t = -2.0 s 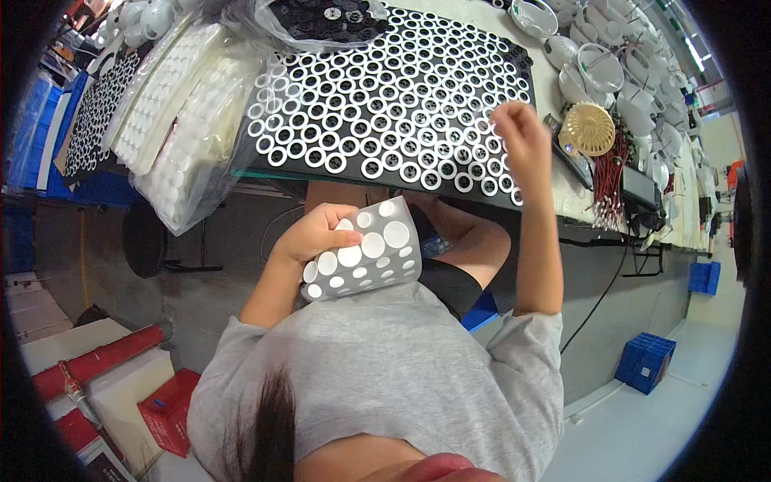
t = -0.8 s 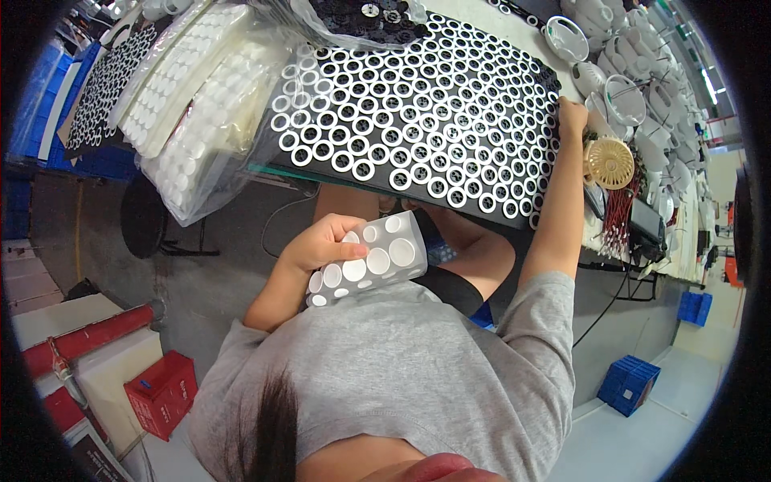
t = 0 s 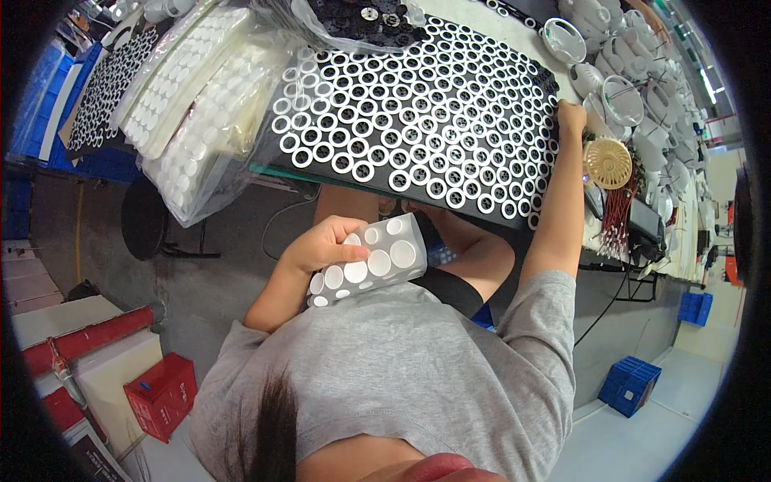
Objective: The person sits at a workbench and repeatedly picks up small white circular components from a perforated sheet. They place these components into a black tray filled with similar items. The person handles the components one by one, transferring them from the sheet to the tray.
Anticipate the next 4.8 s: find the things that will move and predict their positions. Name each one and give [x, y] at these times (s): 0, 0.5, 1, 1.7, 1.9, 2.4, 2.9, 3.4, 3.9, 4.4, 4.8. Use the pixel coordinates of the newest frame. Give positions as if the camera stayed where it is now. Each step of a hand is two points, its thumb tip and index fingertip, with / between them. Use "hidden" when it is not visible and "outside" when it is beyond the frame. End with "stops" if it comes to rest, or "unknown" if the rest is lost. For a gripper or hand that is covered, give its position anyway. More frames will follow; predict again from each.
translucent sheet of white round stickers: [370, 259] [370, 261] [370, 262] [392, 259] [393, 258] [425, 281] [393, 266] [377, 267] [380, 275] [378, 261] [380, 269]
white ring sticker: hidden hidden hidden hidden hidden hidden hidden [407, 230] [407, 250] [444, 223] [539, 88]
left hand: [366, 252]/[375, 248] [368, 254]/[377, 250] [371, 255]/[376, 250] [399, 242]/[400, 252] [403, 247]/[407, 234] [437, 264]/[435, 231] [419, 231]/[413, 226] [397, 224]/[394, 230] [396, 238]/[393, 248] [388, 219]/[384, 231] [387, 233]/[386, 241]
right hand: [560, 99]/[562, 108] [556, 100]/[560, 103] [548, 90]/[557, 83] [441, 260]/[441, 230] [443, 246]/[441, 228] [446, 237]/[444, 228] [444, 223]/[443, 213] [418, 234]/[424, 226] [417, 242]/[417, 234] [461, 219]/[465, 216] [546, 90]/[546, 93]

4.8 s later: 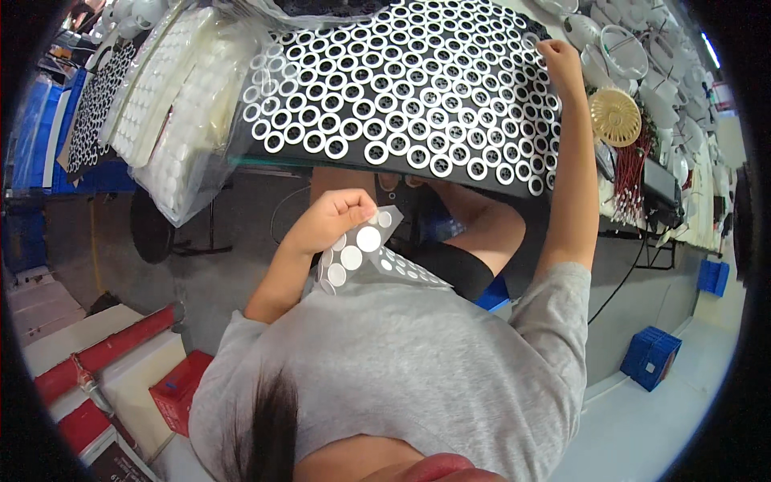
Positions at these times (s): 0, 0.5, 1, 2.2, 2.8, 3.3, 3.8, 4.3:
translucent sheet of white round stickers: [367, 251] [361, 248] [360, 248] [372, 254] [383, 263] [382, 272] [375, 268] [373, 253]
white ring sticker: hidden hidden hidden hidden hidden [406, 235] [404, 237] [499, 68]
left hand: [372, 211]/[372, 220] [368, 209]/[368, 220] [368, 209]/[367, 221] [396, 222]/[398, 207] [409, 241]/[407, 221] [410, 239]/[401, 237] [394, 225]/[388, 234] [380, 209]/[377, 224]
right hand: [538, 43]/[539, 47] [552, 44]/[554, 49] [549, 43]/[560, 56] [411, 220]/[407, 199] [432, 219]/[433, 207] [424, 237]/[421, 227] [418, 233]/[420, 226] [503, 70]/[500, 70]

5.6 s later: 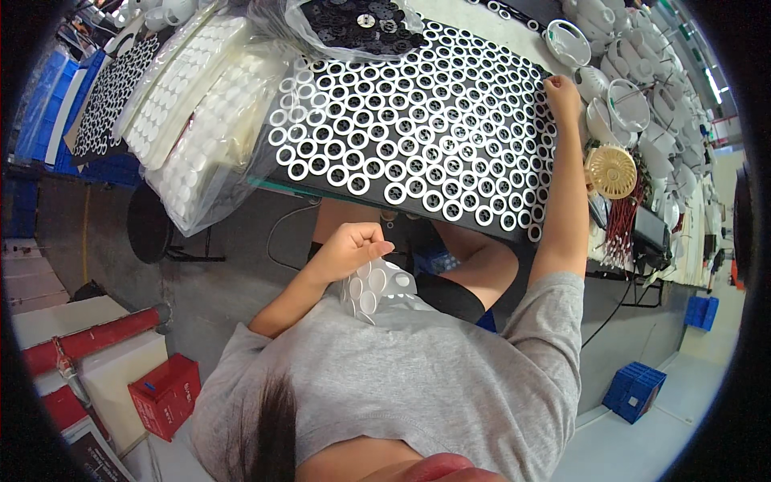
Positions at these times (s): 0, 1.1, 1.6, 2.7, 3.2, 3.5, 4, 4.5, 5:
translucent sheet of white round stickers: [378, 289] [400, 303] [396, 312] [393, 310] [380, 313] [382, 302] [374, 293] [370, 286] [368, 286]
white ring sticker: hidden [426, 279] [427, 279] [420, 284] [412, 289] [421, 280] [556, 79] hidden hidden
left hand: [391, 245]/[375, 255] [421, 270]/[405, 262] [420, 291]/[406, 288] [415, 282]/[395, 285] [406, 285]/[389, 289] [402, 271]/[383, 278] [392, 266]/[374, 272] [389, 261]/[371, 266] [389, 261]/[371, 266]
right hand: [545, 82]/[549, 84] [425, 282]/[430, 261] [434, 283]/[437, 266] [427, 282]/[431, 275] [419, 285]/[424, 278] [435, 285]/[439, 279] [564, 81]/[562, 81] [567, 89]/[566, 96] [565, 93]/[569, 101]

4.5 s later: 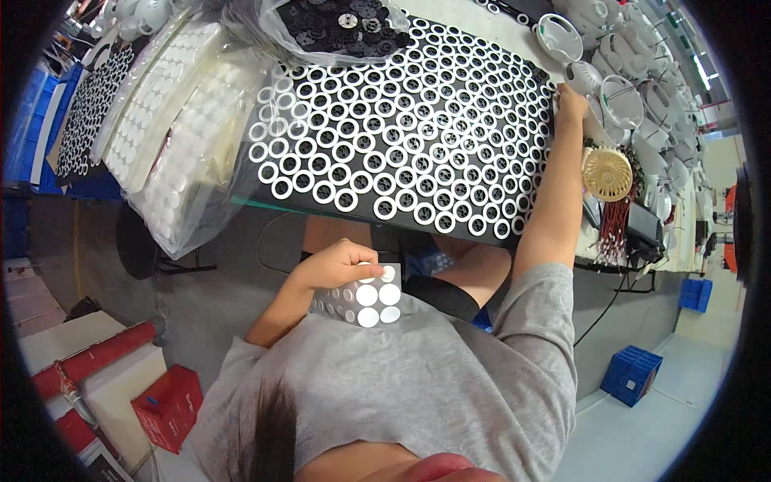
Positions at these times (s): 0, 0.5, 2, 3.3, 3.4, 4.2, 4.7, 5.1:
translucent sheet of white round stickers: [364, 299] [362, 299] [374, 314] [378, 320] stops
black disc with white ring: hidden hidden [550, 250] [500, 268] [496, 271] [482, 272] stops
black disc with white ring: [530, 244] [530, 244] [530, 244] [530, 244] [530, 244] [518, 238] [516, 232] [513, 226]
left hand: [381, 273]/[363, 278] [381, 273]/[363, 278] [394, 290]/[373, 292] [399, 298]/[380, 301] stops
right hand: [557, 83]/[556, 90] [555, 86]/[559, 94] [563, 248]/[561, 237] [513, 267]/[536, 232] [509, 268]/[533, 235] [496, 269]/[519, 234] [494, 266]/[519, 230] [491, 264]/[518, 228]

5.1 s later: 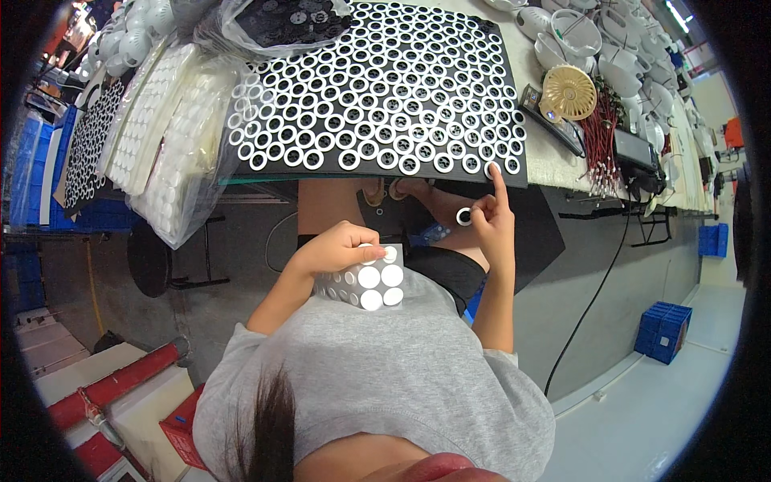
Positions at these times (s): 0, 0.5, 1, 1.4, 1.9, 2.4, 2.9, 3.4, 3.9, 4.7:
translucent sheet of white round stickers: [366, 281] [367, 280] [367, 280] [367, 280] [367, 281] [365, 280] [366, 279] [355, 277] [358, 270] [348, 243]
black disc with white ring: [464, 217] [461, 216] [484, 217] [482, 215] [475, 217] [515, 165] [516, 165] hidden hidden hidden
left hand: [385, 253]/[367, 261] [385, 253]/[366, 260] [385, 252]/[368, 260] [385, 253]/[368, 261] [384, 252]/[366, 261] [384, 253]/[366, 260] [384, 253]/[363, 259] [372, 247]/[353, 255] [373, 242]/[361, 251] [360, 210]/[358, 192]
right hand: [476, 210]/[494, 168] [474, 209]/[491, 167] [497, 214]/[516, 169] [496, 211]/[516, 166] [491, 211]/[511, 166] [528, 166]/[541, 153] [525, 153]/[534, 141] [497, 18]/[495, 12] [484, 16]/[487, 9] [372, 187]/[354, 162]

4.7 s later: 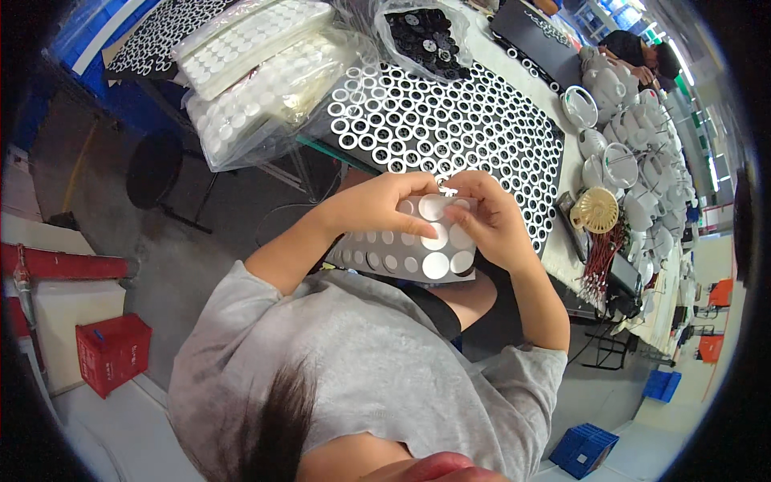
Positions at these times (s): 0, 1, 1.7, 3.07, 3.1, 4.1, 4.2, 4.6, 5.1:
translucent sheet of white round stickers: [410, 247] [397, 251] [371, 224] [374, 220] [377, 216] [387, 232] [387, 231] [385, 245] [383, 246]
white ring sticker: [432, 207] [428, 217] [563, 137] hidden hidden hidden hidden hidden hidden
left hand: [437, 225]/[435, 211] [417, 229]/[413, 223] [378, 196]/[372, 198] [385, 193]/[379, 195] [386, 188]/[379, 192] [415, 200]/[405, 170] [418, 204]/[409, 184] [417, 210]/[421, 208] [410, 210]/[407, 222]
right hand: [451, 212]/[449, 186] [445, 218]/[448, 208] [567, 136]/[565, 141] [560, 139]/[563, 135] [562, 139]/[565, 136] [435, 194]/[428, 163] [434, 192]/[428, 170] [432, 206]/[422, 193] [433, 213]/[425, 203]

